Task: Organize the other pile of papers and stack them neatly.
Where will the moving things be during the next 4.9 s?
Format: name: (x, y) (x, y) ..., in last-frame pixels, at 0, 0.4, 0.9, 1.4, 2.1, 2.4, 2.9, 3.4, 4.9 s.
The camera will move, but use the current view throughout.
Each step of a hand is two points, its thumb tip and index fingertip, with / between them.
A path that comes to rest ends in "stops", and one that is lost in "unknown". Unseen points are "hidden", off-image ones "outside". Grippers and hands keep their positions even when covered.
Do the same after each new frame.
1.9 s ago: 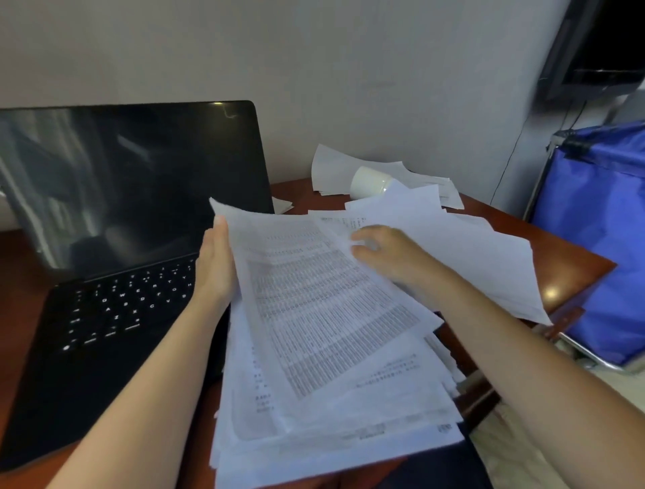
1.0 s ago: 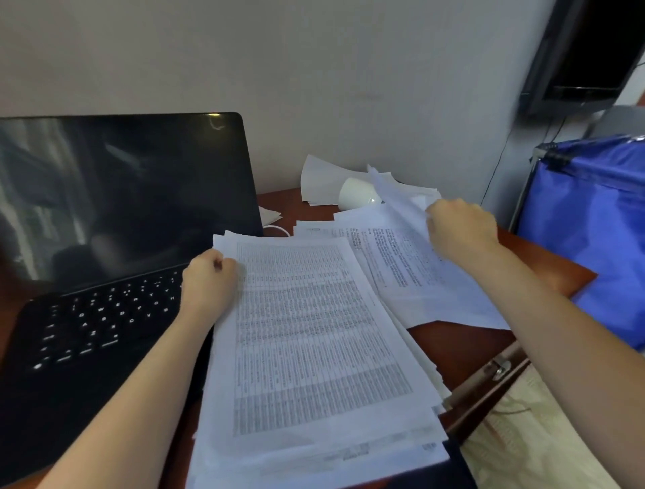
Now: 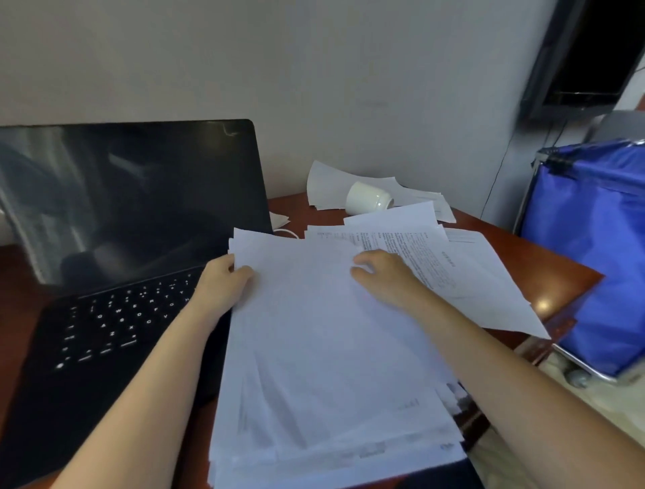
thick stack of white papers: (328, 363) (332, 361) (330, 360) (329, 358) (320, 360) (321, 360) (326, 393) (332, 361) (330, 346)
blank white sheet: (328, 333) (334, 341) (338, 345) (334, 342) (326, 347) (326, 347) (278, 380) hidden hidden
printed contract sheet with QR code: (413, 257) (406, 256) (417, 240) (427, 223) (491, 225) (402, 247) (384, 296) (343, 349) (348, 349)
creased printed form sheets: (398, 217) (398, 217) (398, 217) (398, 217) (398, 217) (399, 223) (400, 232) (401, 242) (493, 206)
left hand: (246, 272)/(246, 281) (249, 269)/(245, 276) (270, 276)/(249, 242) (269, 276)/(256, 248) (266, 276)/(257, 247) (266, 277)/(248, 242) (250, 267)/(245, 242) (274, 278)/(245, 230) (272, 278)/(254, 239)
right hand: (351, 269)/(354, 270) (425, 272)/(467, 258) (470, 259)/(472, 254) (438, 264)/(441, 249) (501, 258)/(504, 248) (451, 253)/(449, 240) (420, 243)/(410, 233) (388, 268)/(399, 249) (505, 232)/(513, 220)

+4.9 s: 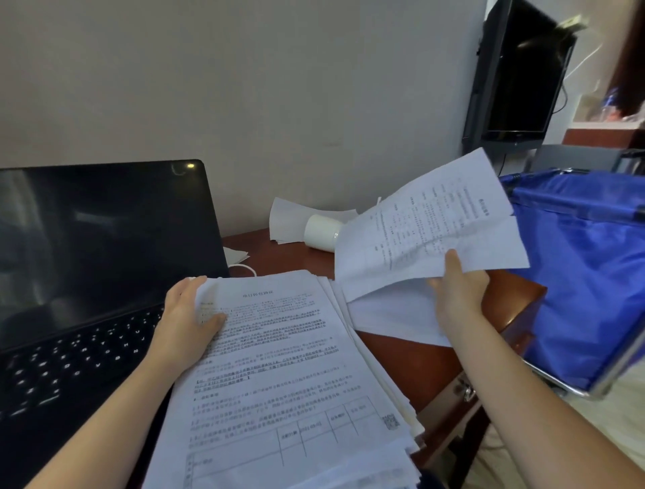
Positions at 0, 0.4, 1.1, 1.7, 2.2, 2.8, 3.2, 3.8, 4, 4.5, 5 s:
thick stack of white papers: (287, 383) (286, 391) (288, 393) (303, 394) (329, 371) (332, 356) (325, 338) (313, 333) (315, 328) (314, 322) (320, 329)
creased printed form sheets: (428, 227) (354, 261) (289, 366) (300, 371) (322, 366) hidden hidden hidden hidden hidden hidden
blank white sheets: (403, 313) (403, 313) (403, 313) (416, 265) (324, 280) (338, 315) (330, 312) (318, 316) (320, 312) (320, 306) (326, 305)
curled blank white sheet: (297, 219) (297, 219) (297, 219) (297, 219) (297, 219) (297, 219) (297, 219) (297, 219) (297, 219) (336, 208) (375, 209)
form with blue table and red stamp: (383, 230) (383, 230) (383, 230) (383, 230) (383, 230) (383, 230) (383, 230) (379, 222) (380, 223) (382, 219) (427, 236)
left hand: (223, 314)/(205, 275) (222, 309)/(209, 284) (219, 313)/(188, 279) (236, 304)/(219, 302) (249, 270)/(251, 282) (273, 284)/(252, 280) (266, 271)/(243, 264) (264, 268)/(245, 261) (265, 269)/(248, 262) (263, 270)/(250, 263) (264, 269)/(252, 268)
right hand: (446, 251)/(453, 240) (414, 264)/(411, 257) (321, 305)/(328, 281) (427, 288)/(412, 282) (346, 318)/(323, 315) (378, 291)/(372, 293) (365, 258)/(374, 238) (357, 242)/(360, 231) (356, 245)/(361, 232) (371, 232)/(370, 230) (403, 246)/(397, 240)

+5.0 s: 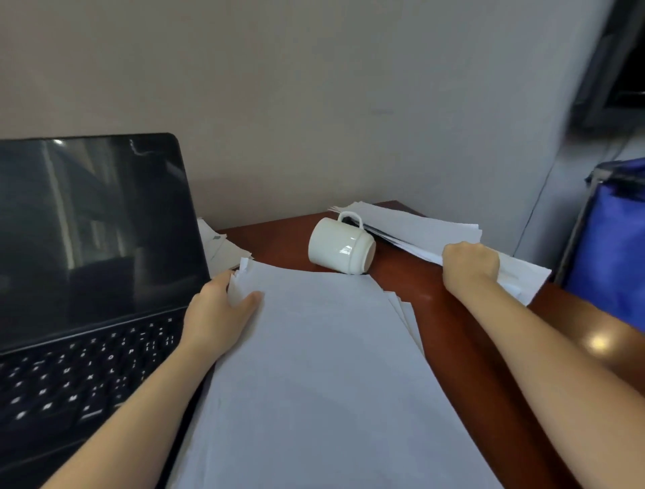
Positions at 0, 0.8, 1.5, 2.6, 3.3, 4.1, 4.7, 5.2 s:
thick stack of white papers: (322, 378) (307, 470) outside outside outside outside outside outside
blank white sheets: (322, 368) (302, 435) (302, 444) hidden hidden hidden hidden hidden
curled blank white sheet: (418, 228) (444, 269) (442, 266) (314, 441) (340, 419) (317, 476) hidden hidden
sheet with ID card photocopy: hidden hidden hidden (485, 409) (461, 291) (282, 455) outside outside
form with blue table and red stamp: (509, 274) outside outside outside outside outside outside (504, 446)
left hand: (257, 286)/(244, 282) (177, 315)/(164, 329) (175, 346)/(143, 307) (195, 350)/(179, 378) (191, 356)/(179, 340) (163, 316)/(214, 345) (221, 380)/(199, 311) (215, 380)/(215, 335)
right hand: (462, 264)/(456, 253) (410, 347)/(435, 336) (426, 338)/(451, 326) outside (470, 307)/(461, 290) (476, 367)/(452, 371) (403, 358)/(420, 316) (490, 377)/(558, 350)

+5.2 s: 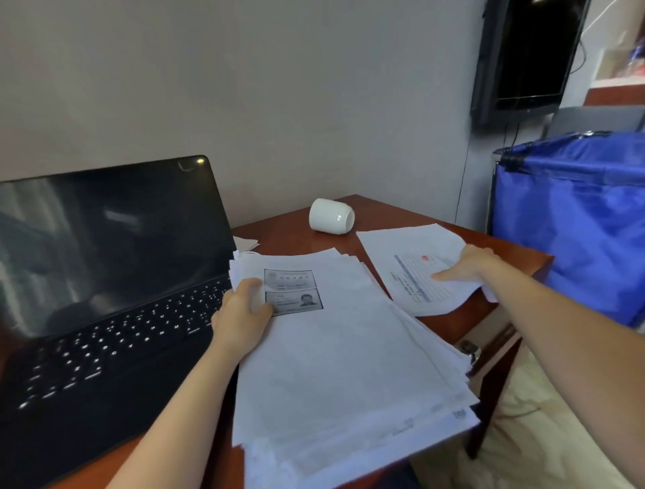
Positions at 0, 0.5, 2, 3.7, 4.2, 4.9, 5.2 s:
thick stack of white papers: (343, 363) (338, 362) (301, 360) (255, 324) (273, 332) (299, 363) (307, 385)
form with blue table and red stamp: (423, 267) (425, 234) (278, 318) (257, 295) (270, 306) (283, 325) (290, 358)
bunch of printed contract pages: (245, 243) (245, 243) hidden (235, 253) (245, 218) (317, 210) (304, 267)
left hand: (267, 303)/(258, 280) (264, 302)/(255, 278) (242, 264)/(232, 259) (224, 269)/(202, 255) (223, 271)/(202, 257) (223, 305)/(171, 277) (206, 298)/(228, 318)
right hand: (429, 277)/(466, 258) (437, 238)/(435, 235) (329, 300)/(327, 299) (217, 234)/(217, 237) (263, 220)/(258, 214) (348, 230)/(354, 216) (350, 284)/(344, 260)

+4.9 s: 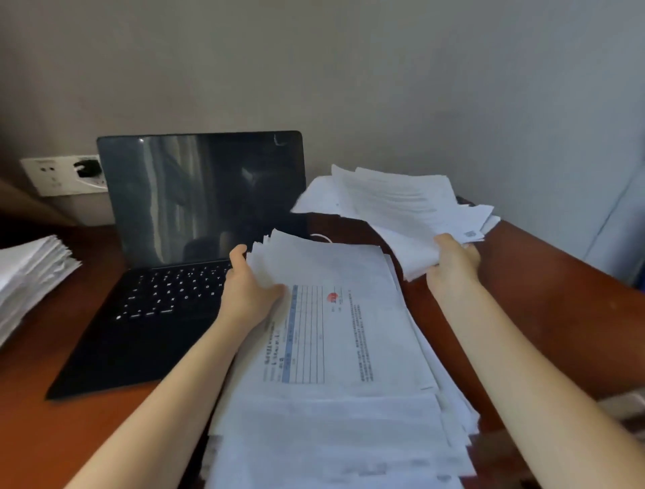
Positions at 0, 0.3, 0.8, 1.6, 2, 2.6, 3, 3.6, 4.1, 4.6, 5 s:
thick stack of white papers: (338, 363) (337, 390) (344, 387) (348, 388) (338, 376) (337, 369) (347, 361) (454, 206) (472, 233) (467, 238) (455, 226)
form with blue table and red stamp: (322, 328) (322, 347) hidden hidden hidden hidden hidden hidden hidden hidden hidden
bunch of printed contract pages: (398, 210) (364, 268) (347, 307) (362, 301) (411, 271) (334, 351) (347, 355) (450, 228) (468, 247) (464, 252) (452, 237)
left hand: (281, 283)/(243, 244) (264, 274)/(280, 298) (268, 307)/(269, 309) (251, 296)/(254, 295) (248, 282)/(252, 283) (229, 245)/(246, 266) (297, 293)/(294, 271) (403, 152)/(382, 106) (417, 122)/(378, 87) (438, 137)/(394, 100) (419, 109)/(398, 102)
right hand: (430, 238)/(443, 224) (413, 302)/(413, 273) (417, 342)/(446, 308) (478, 306)/(466, 306) (499, 305)/(490, 297) (404, 347)/(404, 351) (383, 351)/(389, 319) (540, 160)/(568, 131) (576, 140)/outside (554, 171)/(560, 154) (564, 144)/(574, 121)

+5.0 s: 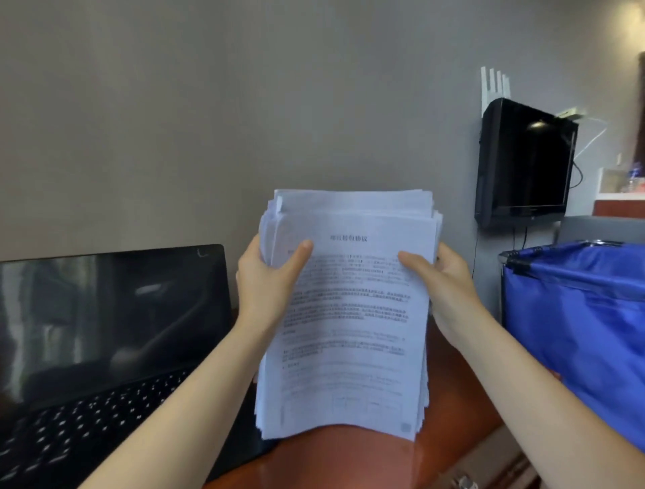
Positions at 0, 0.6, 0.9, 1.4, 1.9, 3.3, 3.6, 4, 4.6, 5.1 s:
thick stack of white papers: (348, 313) (344, 322) (343, 325) (345, 328) (346, 330) (347, 282) (351, 312) (355, 312) (269, 365) outside
bunch of printed contract pages: (348, 321) (344, 327) (343, 331) (345, 334) (346, 335) (347, 287) (351, 315) (355, 316) (269, 365) outside
left hand: (310, 237)/(296, 232) (276, 195)/(261, 206) (282, 187)/(271, 211) (284, 183)/(270, 211) (277, 198)/(272, 212) (317, 245)/(313, 233) (315, 301)/(312, 292) (325, 330)/(321, 319) (218, 351)/(218, 347) outside
right hand: (399, 253)/(400, 240) (410, 200)/(429, 213) (407, 200)/(410, 216) (399, 201)/(410, 210) (392, 207)/(387, 207) (378, 241)/(379, 232) (388, 300)/(378, 286) (388, 335)/(373, 315) (306, 333)/(298, 332) (91, 392)/(84, 374)

